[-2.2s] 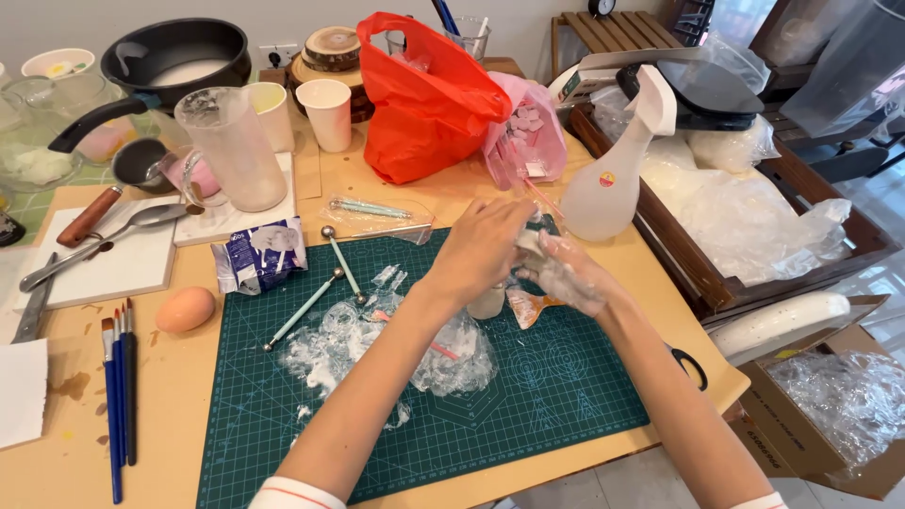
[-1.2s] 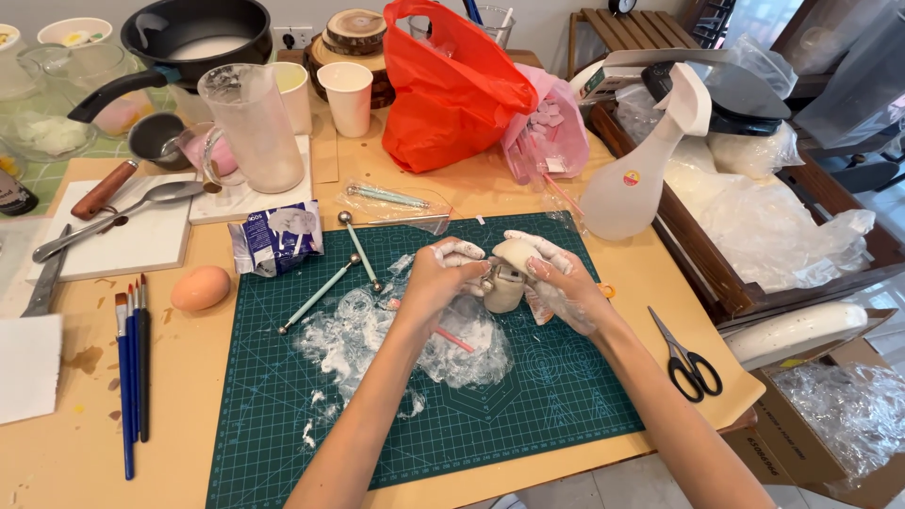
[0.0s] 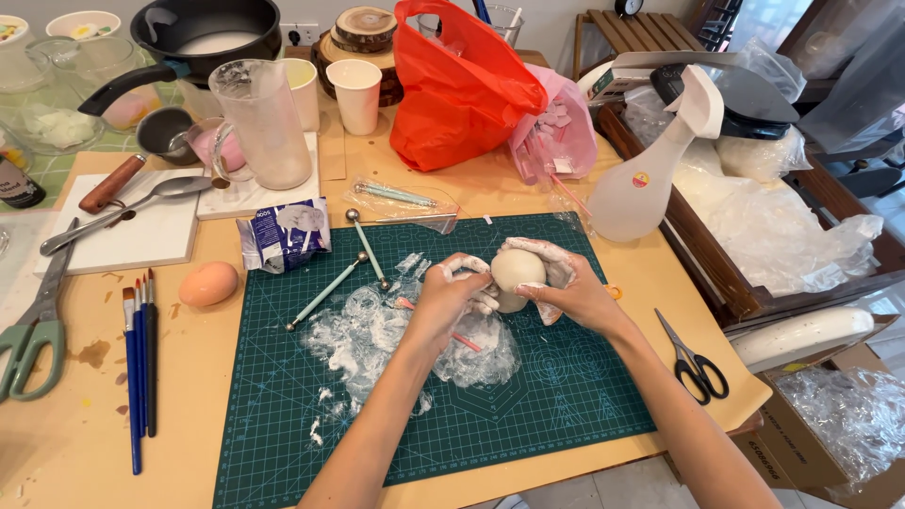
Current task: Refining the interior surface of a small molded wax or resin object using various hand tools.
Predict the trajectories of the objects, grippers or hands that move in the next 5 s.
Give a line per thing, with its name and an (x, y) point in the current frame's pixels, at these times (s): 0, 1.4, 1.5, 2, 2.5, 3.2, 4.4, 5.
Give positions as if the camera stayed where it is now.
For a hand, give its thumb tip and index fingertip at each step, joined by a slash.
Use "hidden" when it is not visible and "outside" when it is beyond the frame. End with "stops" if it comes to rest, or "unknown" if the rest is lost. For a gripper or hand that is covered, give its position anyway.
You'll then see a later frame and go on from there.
bowl-shaped clay cap: (518, 270) (512, 275) (512, 276) (511, 281) (521, 277) (477, 228) (447, 248) (415, 248)
left hand: (489, 275)/(487, 272) (519, 271)/(516, 259) (520, 271)/(516, 259) (513, 289)/(499, 243) (511, 301)/(536, 256) (468, 202)/(482, 208) (450, 243)/(440, 205) (410, 268)/(395, 238)
right hand: (517, 291)/(511, 244) (529, 265)/(514, 253) (529, 265)/(514, 252) (540, 264)/(517, 242) (513, 311)/(536, 236) (502, 308)/(504, 273) (462, 255)/(443, 246) (439, 257)/(422, 249)

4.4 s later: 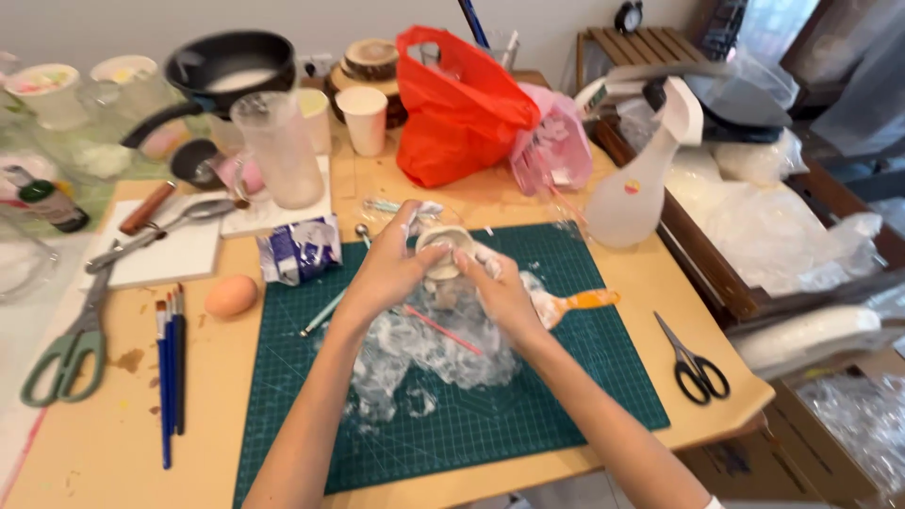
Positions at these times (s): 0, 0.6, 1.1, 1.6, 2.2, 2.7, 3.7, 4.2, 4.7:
bowl-shaped clay cap: (444, 250) (416, 252) (414, 259) (417, 268) (418, 276) stops
left hand: (445, 245)/(436, 210) (411, 271)/(395, 243) (415, 280)/(400, 250) (415, 276)/(400, 250) (415, 270)/(402, 243) (417, 272)/(403, 246) (420, 273)/(403, 244) (414, 267)/(403, 240) (420, 275)/(406, 244)
right hand: (458, 257)/(442, 250) (439, 260)/(423, 254) (430, 269)/(417, 257) (447, 263)/(424, 259) (426, 271)/(412, 265) (427, 276)/(415, 270) (432, 268)/(418, 265) stops

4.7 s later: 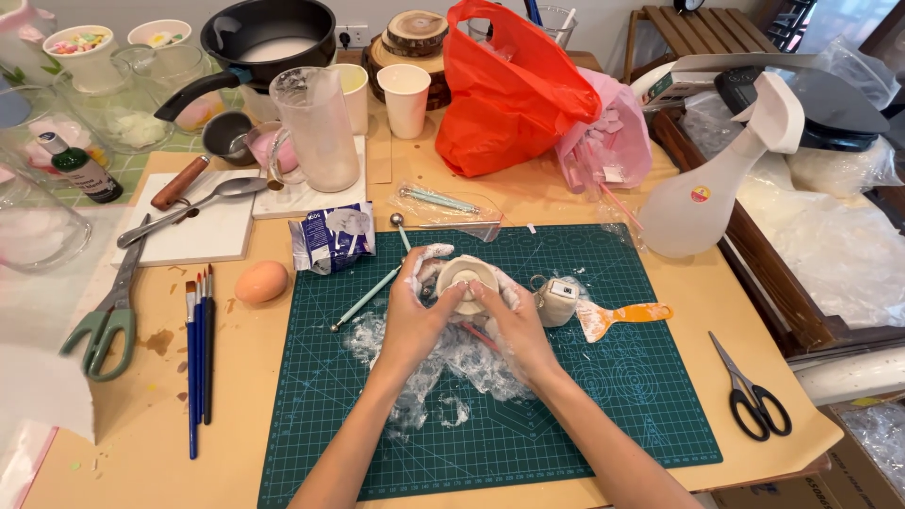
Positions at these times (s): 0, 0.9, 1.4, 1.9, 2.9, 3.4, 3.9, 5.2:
bowl-shaped clay cap: (467, 286) (464, 286) (401, 267) (409, 271) (419, 272) stops
left hand: (466, 287)/(452, 251) (474, 290)/(458, 251) (403, 262)/(402, 245) (413, 264)/(409, 249) (423, 265)/(425, 254) stops
right hand: (477, 286)/(461, 272) (491, 282)/(473, 262) (509, 295)/(503, 272) (571, 314)/(573, 288) (566, 317)/(568, 288) (561, 312)/(567, 273) (563, 318)/(569, 289) (541, 323)/(546, 287)

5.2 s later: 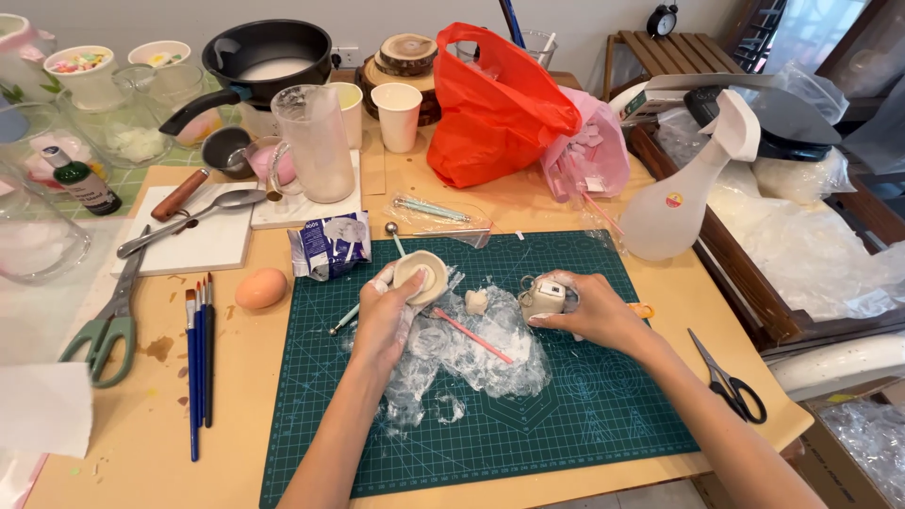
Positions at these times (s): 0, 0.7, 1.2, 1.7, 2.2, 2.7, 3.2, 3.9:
bowl-shaped clay cap: (420, 277) (417, 279) (419, 277) (447, 286) (460, 289) (474, 307) (443, 294) (466, 286)
clay stem with small LED light: (543, 300) (536, 279) stops
translucent white spray bottle: (677, 194) (677, 194) (677, 194) (677, 194) (677, 194) (677, 194) (670, 194) (558, 143)
left hand: (422, 271)/(423, 260) (419, 272)/(420, 259) (422, 271)/(423, 260) (439, 282)/(442, 265) (463, 291)/(460, 267) (590, 198)/(580, 156) (732, 172)/(685, 125) outside/(604, 2)
right hand: (533, 324)/(537, 291) (530, 303)/(521, 267) (517, 309)/(559, 223) (472, 276)/(453, 258) (469, 283)/(452, 278) (478, 295)/(453, 285) (485, 268)/(433, 275) (505, 266)/(457, 269)

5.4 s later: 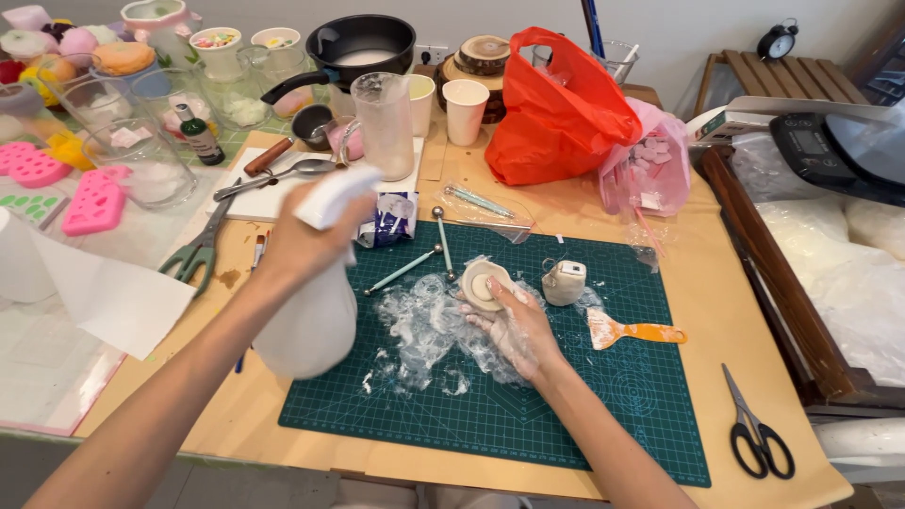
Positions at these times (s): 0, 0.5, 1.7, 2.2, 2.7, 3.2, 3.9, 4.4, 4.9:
bowl-shaped clay cap: (485, 286) (485, 288) (491, 272) (488, 281) (486, 289) (497, 305) (490, 311) stops
translucent white spray bottle: (311, 290) (299, 255) (273, 277) stops
clear packet of pink sculpting tools: (643, 232) (643, 232) (643, 232) (643, 232) (643, 232) (643, 232) (643, 232) (648, 250) (644, 236)
left hand: (374, 205)/(374, 197) (313, 168)/(306, 154) (491, 298)/(495, 273) (489, 319)/(490, 297) (482, 313)/(489, 301) (490, 324)/(490, 301) (590, 221)/(602, 200) (647, 223)/(663, 216) (625, 203)/(639, 194)
right hand: (495, 281)/(475, 278) (488, 288)/(474, 282) (528, 266)/(493, 267) (520, 268)/(489, 276) (518, 271)/(486, 282) (524, 277)/(489, 286) (523, 285)/(477, 288) (500, 309)/(474, 302) (512, 293)/(485, 280)

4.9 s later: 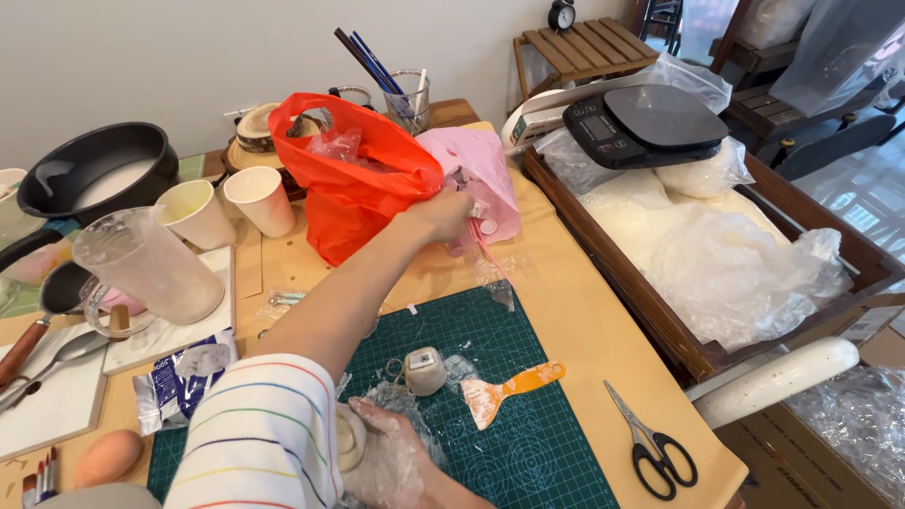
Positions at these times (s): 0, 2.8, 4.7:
clear packet of pink sculpting tools: (486, 263) (455, 258) (510, 276)
left hand: (455, 239)/(466, 225) (460, 205)/(460, 193) (446, 217)/(447, 199)

